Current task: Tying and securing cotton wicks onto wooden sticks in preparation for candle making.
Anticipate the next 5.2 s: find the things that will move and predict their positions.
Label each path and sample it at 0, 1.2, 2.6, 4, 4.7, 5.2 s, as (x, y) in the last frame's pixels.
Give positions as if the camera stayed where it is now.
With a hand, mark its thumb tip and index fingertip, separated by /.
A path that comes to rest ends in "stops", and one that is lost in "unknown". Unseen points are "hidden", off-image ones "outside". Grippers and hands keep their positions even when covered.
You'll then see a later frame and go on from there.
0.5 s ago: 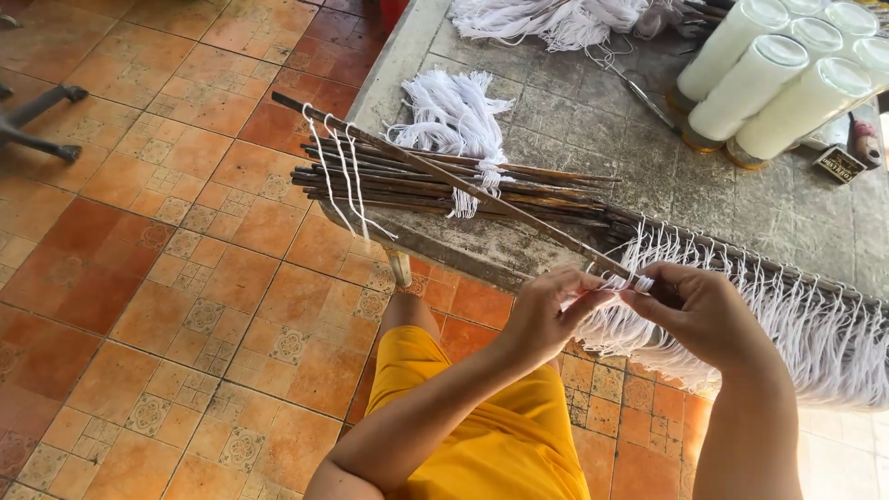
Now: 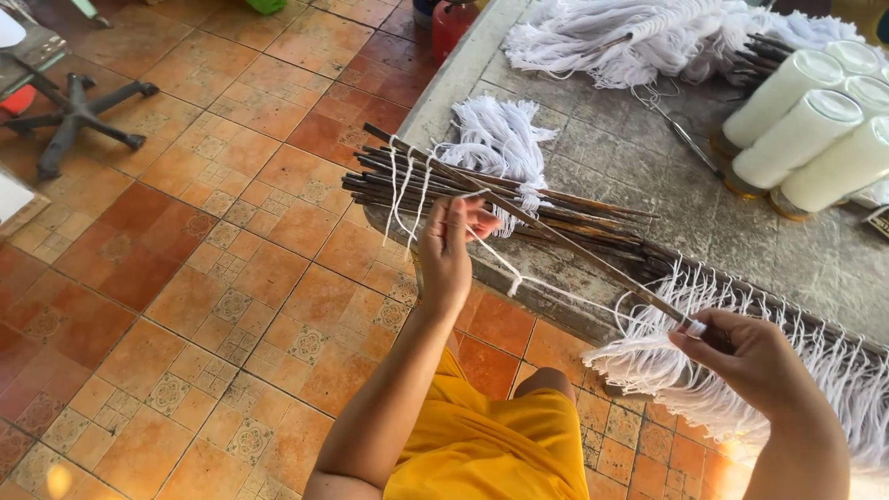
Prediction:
left hand: (462, 208)/(482, 207) (464, 212)/(475, 196) (488, 228)/(499, 236) (515, 255)/(518, 248) (524, 248)/(518, 224) (515, 265)/(525, 273)
right hand: (677, 346)/(673, 341) (689, 355)/(687, 338) (673, 343)/(666, 339) (683, 346)/(678, 342) (687, 347)/(682, 339) (698, 347)/(693, 328)

